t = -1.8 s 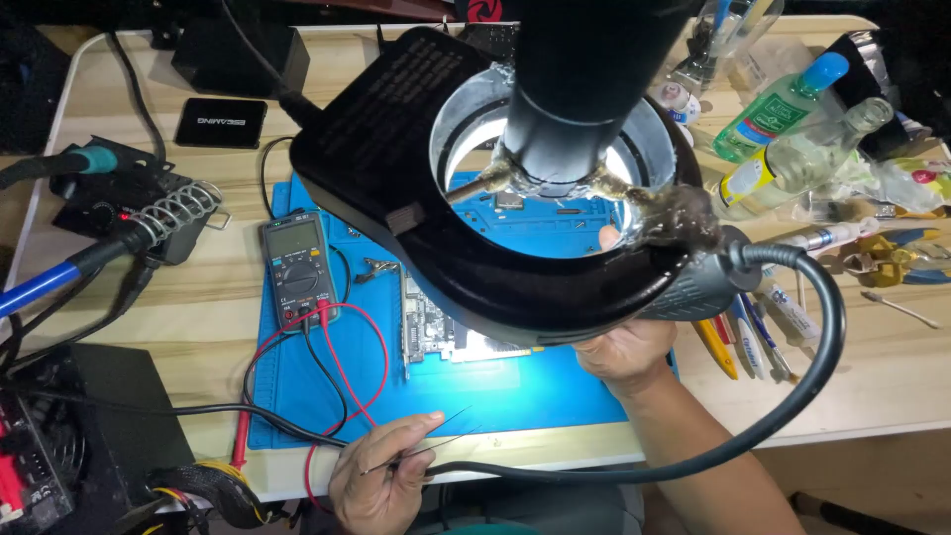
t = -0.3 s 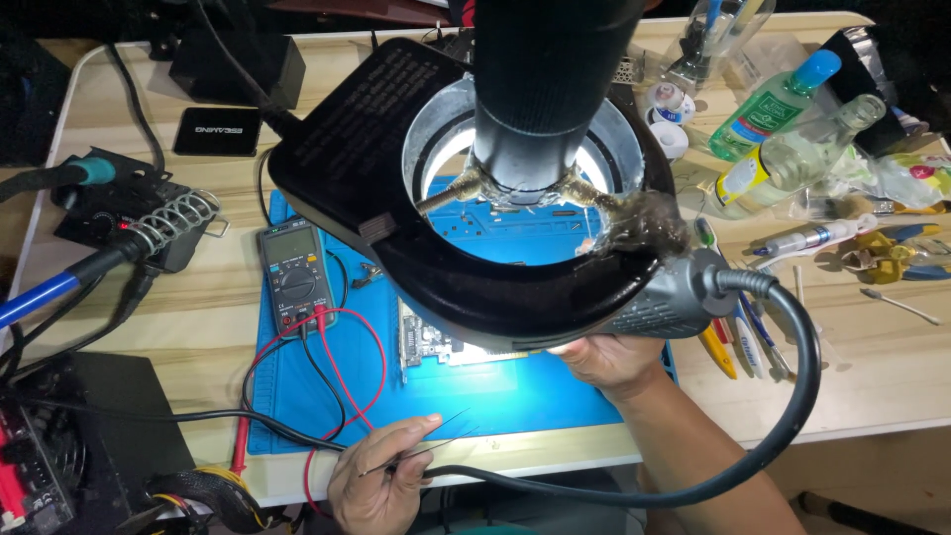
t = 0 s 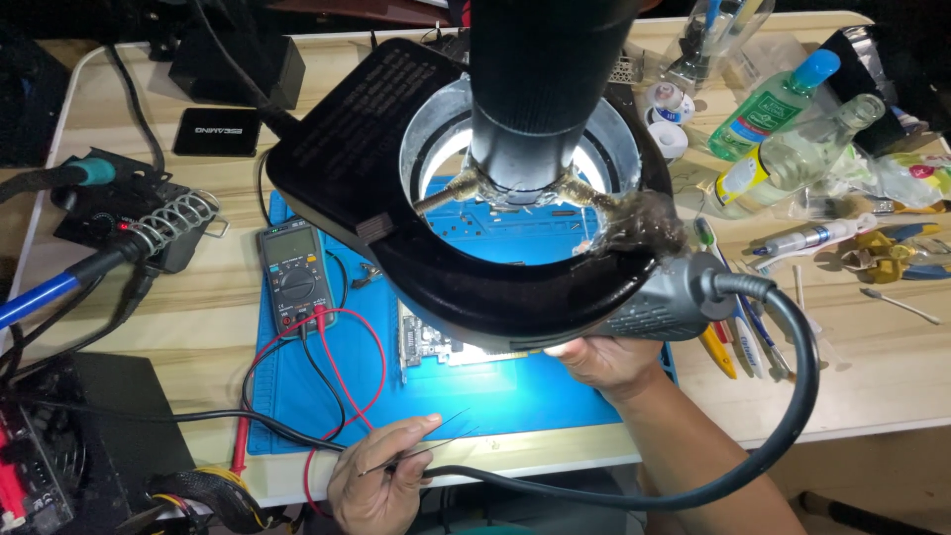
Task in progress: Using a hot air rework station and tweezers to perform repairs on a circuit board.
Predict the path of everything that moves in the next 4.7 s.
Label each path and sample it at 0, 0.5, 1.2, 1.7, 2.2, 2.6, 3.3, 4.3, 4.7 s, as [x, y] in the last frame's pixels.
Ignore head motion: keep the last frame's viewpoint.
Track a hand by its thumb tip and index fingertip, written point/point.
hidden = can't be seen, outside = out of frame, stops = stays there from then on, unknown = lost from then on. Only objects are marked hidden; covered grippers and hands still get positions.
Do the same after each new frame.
grey hot air gun handpiece: [661, 305] [668, 303] [680, 305] [688, 310] [691, 308] [693, 308] [687, 317] [620, 308] [626, 307]
thin black tweezers: [409, 452] [408, 452] [408, 450] [388, 427] [368, 365] [381, 374] [398, 375] [406, 372] hidden
left hand: [423, 449]/[416, 425] [422, 451]/[416, 424] [425, 450]/[415, 424] [399, 429]/[401, 407] [391, 371]/[391, 342] [405, 379]/[396, 351] [419, 375]/[414, 352] [429, 368]/[425, 358] [440, 353]/[439, 336]
right hand: [552, 342]/[579, 292] [559, 341]/[581, 285] [613, 325]/[595, 292] [628, 299]/[622, 291] [631, 296]/[622, 286] [627, 312]/[618, 289] [565, 342]/[598, 282] [560, 352]/[603, 263] [565, 352]/[588, 277]

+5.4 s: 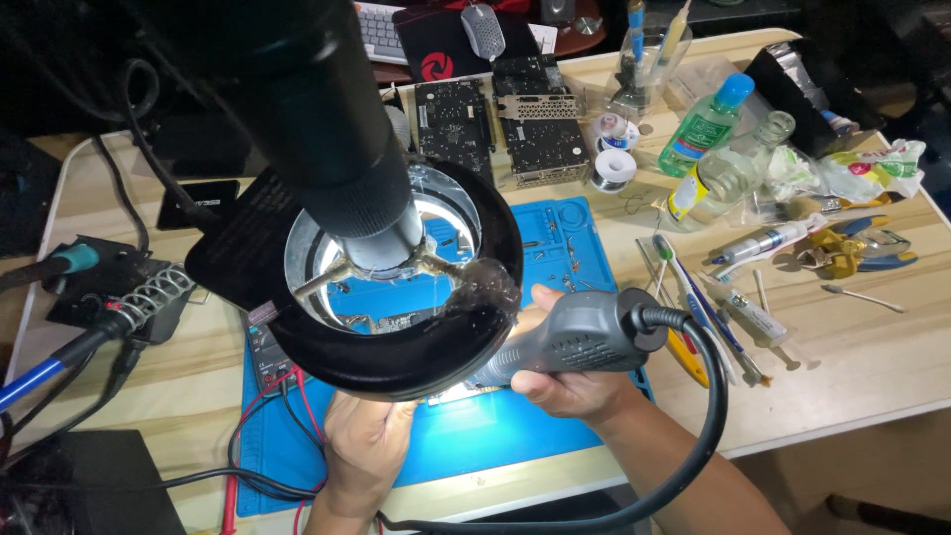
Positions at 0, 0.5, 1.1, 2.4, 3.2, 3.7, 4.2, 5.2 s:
left hand: [413, 384]/[408, 385] [407, 379]/[401, 408] [403, 378]/[392, 420] [392, 379]/[386, 422] [392, 381]/[389, 418] [381, 399]/[387, 402] [385, 398]/[389, 403] [383, 398]/[387, 392]
right hand: [523, 384]/[553, 297] [522, 387]/[549, 301] [519, 388]/[538, 304] [510, 384]/[489, 288] [510, 386]/[477, 305] [518, 388]/[540, 300] stops

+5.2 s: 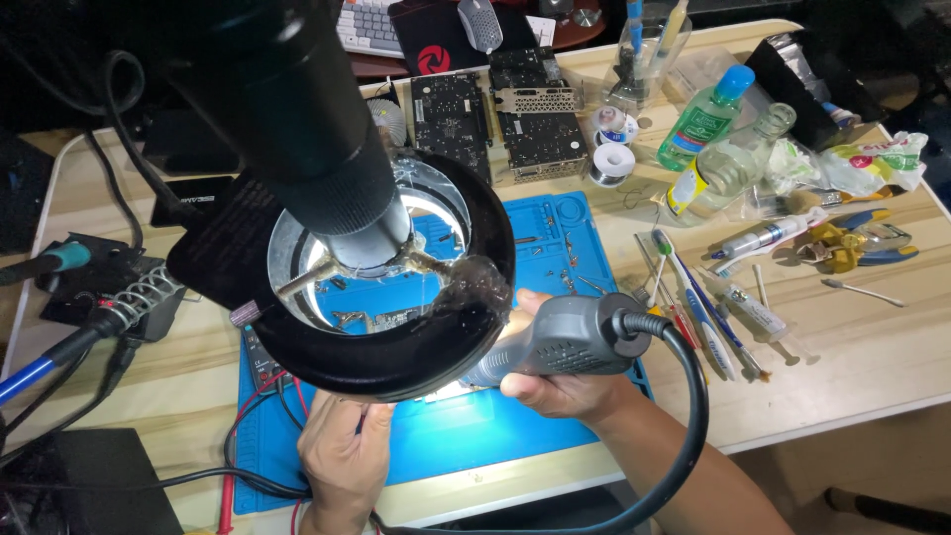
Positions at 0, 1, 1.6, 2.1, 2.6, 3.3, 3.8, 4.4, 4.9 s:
grey hot air gun handpiece: [565, 340] [566, 341] [564, 342] [568, 339] [571, 336] [573, 332] stops
thin black tweezers: [363, 418] [363, 419] [361, 422] [360, 427] [342, 467] [328, 479] [335, 477] stops
left hand: [381, 395]/[384, 389] [383, 395]/[384, 387] [381, 399]/[383, 402] [387, 406]/[385, 416] [361, 457]/[365, 438] [335, 473]/[329, 456] [338, 474]/[331, 457] [342, 470]/[338, 451] [343, 470]/[338, 451]
right hand: [514, 388]/[537, 298] [505, 388]/[537, 346] [514, 387]/[538, 299] [515, 386]/[541, 298] [517, 383]/[542, 295] [508, 377]/[479, 293] [503, 376]/[495, 360] [511, 372]/[537, 340] [510, 373]/[529, 348]

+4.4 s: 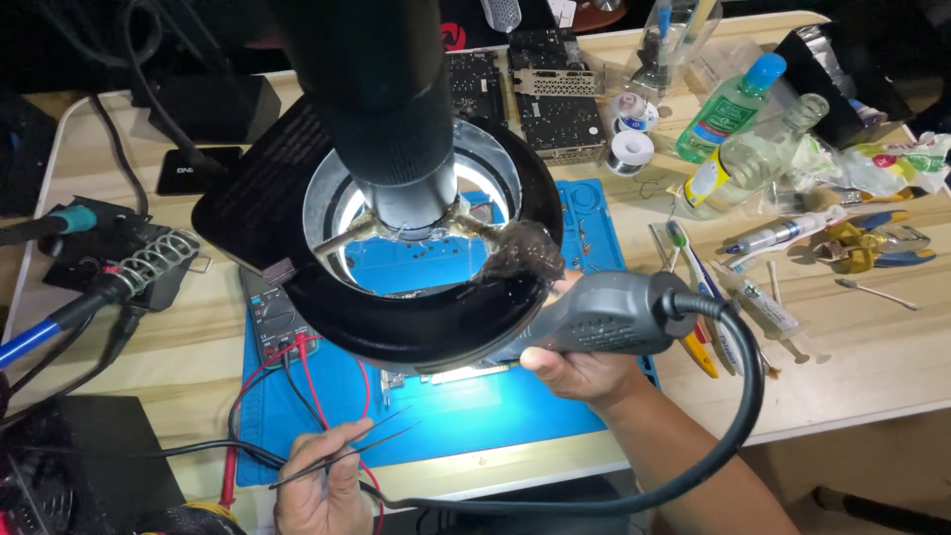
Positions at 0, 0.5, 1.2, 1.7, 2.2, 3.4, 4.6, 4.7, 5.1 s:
thin black tweezers: [339, 453] [341, 452] [343, 455] [346, 432] stops
left hand: [348, 451]/[344, 432] [349, 451]/[344, 432] [353, 448]/[359, 422] [356, 429]/[354, 413] [365, 427]/[363, 407] stops
right hand: [526, 360]/[551, 329] [524, 361]/[543, 337] [526, 365]/[545, 307] [528, 363]/[554, 283] [527, 365]/[532, 278] [531, 362]/[563, 279] [534, 360]/[567, 277] [531, 361]/[565, 279] [532, 358]/[559, 287]

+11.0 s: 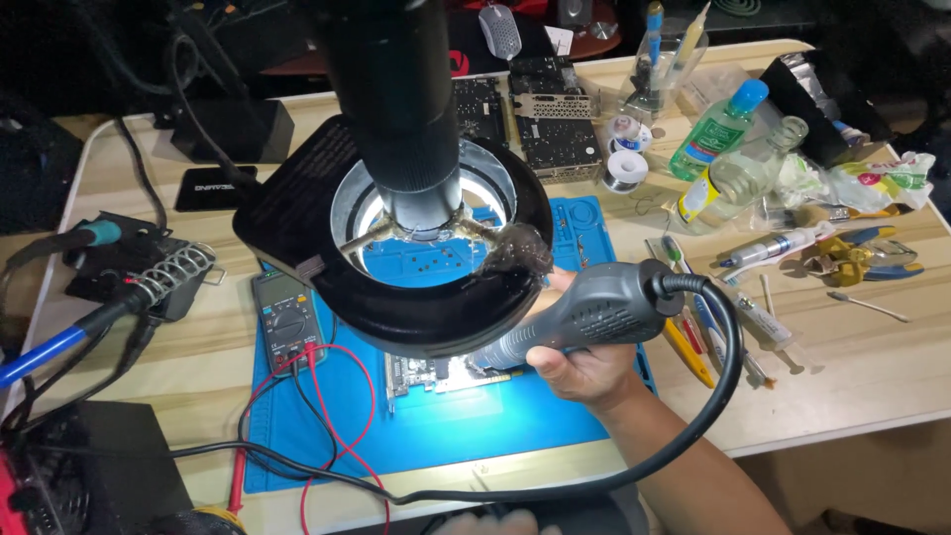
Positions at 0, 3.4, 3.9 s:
left hand: [495, 496]/[493, 469] [373, 532]/[363, 438] [360, 418]/[352, 410]

